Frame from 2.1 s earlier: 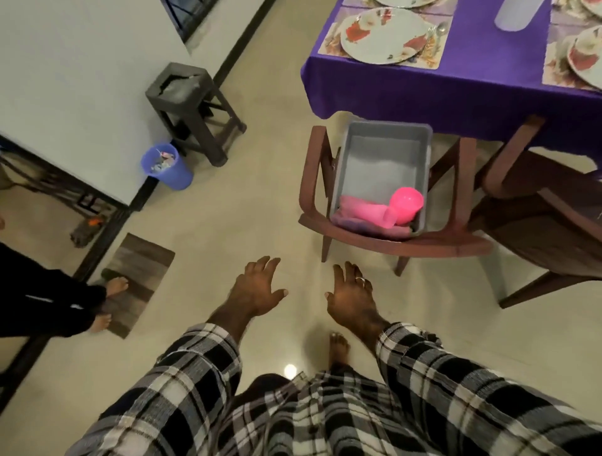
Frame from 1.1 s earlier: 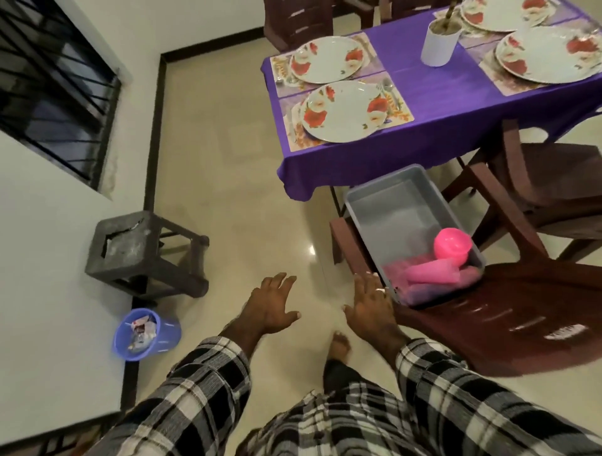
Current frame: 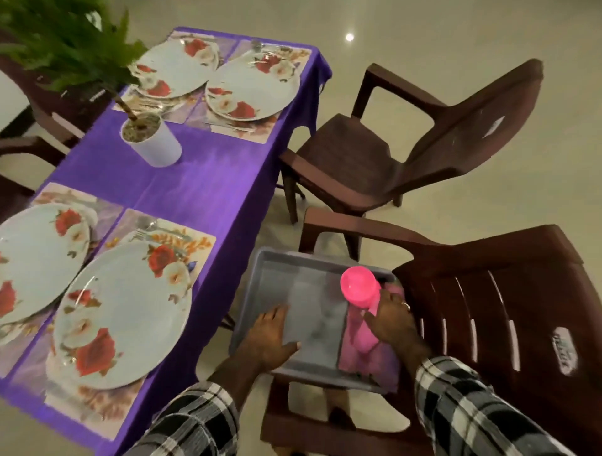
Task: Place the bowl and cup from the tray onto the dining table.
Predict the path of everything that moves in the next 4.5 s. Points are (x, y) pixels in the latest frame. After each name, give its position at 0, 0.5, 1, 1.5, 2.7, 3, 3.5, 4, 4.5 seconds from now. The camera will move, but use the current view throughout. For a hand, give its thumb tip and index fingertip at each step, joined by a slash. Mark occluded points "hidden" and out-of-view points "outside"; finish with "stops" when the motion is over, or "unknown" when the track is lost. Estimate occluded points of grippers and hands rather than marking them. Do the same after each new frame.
pink plastic bowl: (359, 285) (354, 286) (308, 277) (144, 330) outside outside (80, 281) (87, 276) (99, 260)
left hand: (300, 342)/(286, 304) (295, 336)/(279, 314) (287, 312)/(269, 295) (143, 377)/(111, 325) outside outside outside outside outside
right hand: (364, 317)/(383, 297) (363, 283)/(377, 279) (307, 282)/(318, 271) (176, 316)/(173, 315) outside outside (93, 294)/(98, 291) (80, 300)/(92, 255) (105, 280)/(104, 231)

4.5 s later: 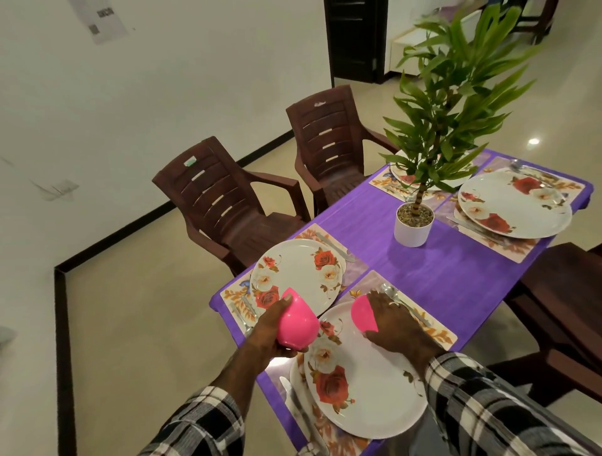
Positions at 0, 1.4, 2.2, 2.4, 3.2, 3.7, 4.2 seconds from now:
pink plastic bowl: (367, 313) (353, 312) (353, 312) (353, 312) (353, 312) hidden hidden
pink plastic bowl: (302, 312) (273, 300) (264, 296) (260, 296) (253, 294) hidden hidden
pink plastic bowl: hidden hidden hidden hidden (171, 289) (57, 240) (32, 182)
pink plastic bowl: (296, 323) (231, 312) (214, 302) (209, 305) (165, 295) (51, 248) (20, 187)
left hand: (292, 299)/(293, 311) (221, 286)/(236, 306) (205, 276)/(222, 294) (200, 279)/(218, 296) (151, 270)/(178, 291) (47, 246)/(58, 248) (17, 190)/(20, 183)
right hand: (364, 331)/(372, 289) (290, 321)/(293, 315) (273, 320)/(291, 283) (267, 316)/(286, 282) (182, 297)/(177, 297) (66, 247)/(67, 251) (42, 197)/(33, 196)

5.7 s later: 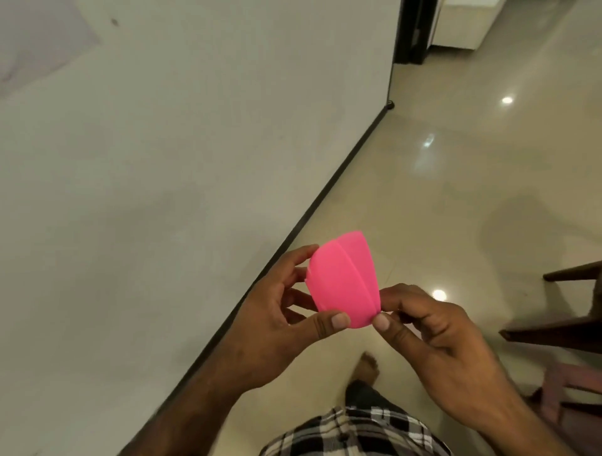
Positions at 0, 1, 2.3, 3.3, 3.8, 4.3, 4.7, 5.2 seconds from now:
pink plastic bowl: (360, 268) (504, 39) outside outside outside outside outside outside
pink plastic bowl: (337, 284) (483, 54) outside outside outside outside outside outside
left hand: (347, 320)/(320, 248) (486, 32)/(494, 14) outside outside outside outside outside outside
right hand: (376, 319)/(360, 314) (502, 39)/(496, 30) outside outside outside outside outside outside

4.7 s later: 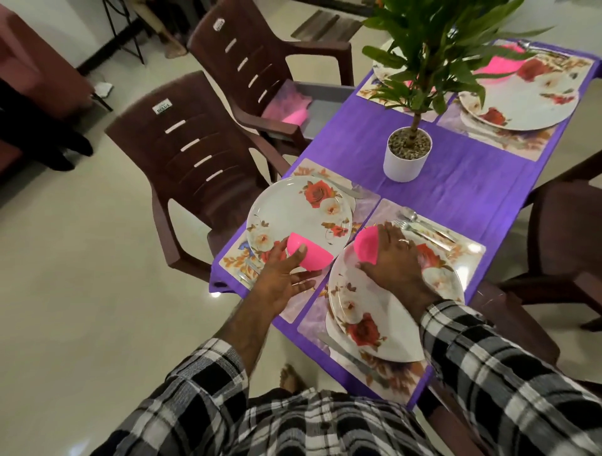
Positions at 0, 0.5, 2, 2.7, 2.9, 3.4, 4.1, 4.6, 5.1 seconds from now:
pink plastic bowl: (369, 244) (384, 246) stops
pink plastic bowl: (309, 252) (305, 264) (296, 251) stops
left hand: (310, 246)/(296, 240) (305, 258)/(291, 247) (228, 217)/(234, 225) (171, 266)/(162, 271) (136, 278)/(128, 282) (76, 270)/(76, 269) (61, 190)/(62, 191) (66, 130)/(71, 126) (116, 75)/(125, 72)
right hand: (357, 266)/(384, 228) (342, 267)/(341, 235) (279, 272)/(294, 228) (209, 271)/(216, 235) (177, 278)/(180, 242) (117, 263)/(128, 235) (92, 194)/(101, 174) (87, 133)/(105, 120) (133, 86)/(152, 80)

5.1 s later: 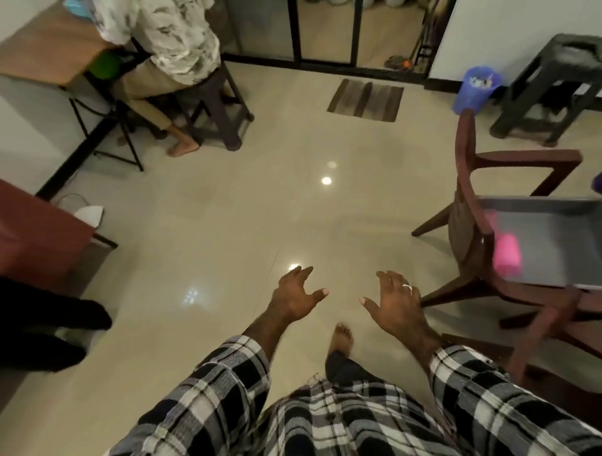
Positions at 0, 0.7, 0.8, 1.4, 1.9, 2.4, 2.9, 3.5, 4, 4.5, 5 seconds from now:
translucent pink cup: (507, 255) (507, 255) (507, 255) (507, 255) (507, 255) (507, 255) (507, 255) (507, 255) (513, 247) outside outside
left hand: (326, 290)/(310, 267) (359, 121)/(354, 110) (367, 106)/(364, 95) (457, 49)/(460, 39) (537, 39)/(554, 34) (589, 75)/outside outside (574, 196)/(585, 223) (565, 201)/(579, 224) outside outside
right hand: (363, 301)/(381, 278) (383, 138)/(403, 124) (389, 124)/(409, 111) (475, 71)/(498, 64) (541, 67)/(569, 71) (558, 97)/(581, 113) (558, 144)/(565, 169) (532, 211)/(515, 233) (530, 244)/(517, 263) outside outside

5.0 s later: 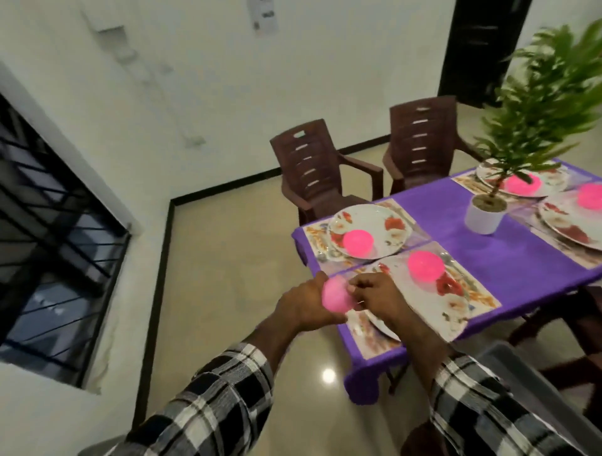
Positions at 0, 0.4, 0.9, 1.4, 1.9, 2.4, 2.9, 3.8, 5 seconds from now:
translucent pink cup: (338, 294) (284, 266) (344, 224) (429, 225) (430, 232) (435, 232) stops
translucent pink cup: hidden hidden (297, 239) (356, 221) (350, 225) (350, 223) (318, 230) (301, 199) (331, 223)
stack of translucent pink cups: hidden (257, 296) (289, 257) (347, 237) (341, 239) (341, 239) (303, 249) (262, 216) (316, 196)
left hand: (349, 321)/(331, 282) (287, 283)/(279, 262) (311, 239)/(300, 238) (363, 211)/(358, 220) (356, 216)/(354, 223) (358, 213)/(354, 224) (321, 228)/(320, 243) (273, 199)/(277, 214) (323, 196)/(329, 201)
right hand: (349, 293)/(346, 295) (297, 268)/(294, 272) (365, 216)/(362, 220) (440, 227)/(432, 224) (435, 234)/(434, 228) (408, 226)/(401, 220) (332, 233)/(329, 233) (308, 189)/(314, 202) (325, 214)/(342, 238)

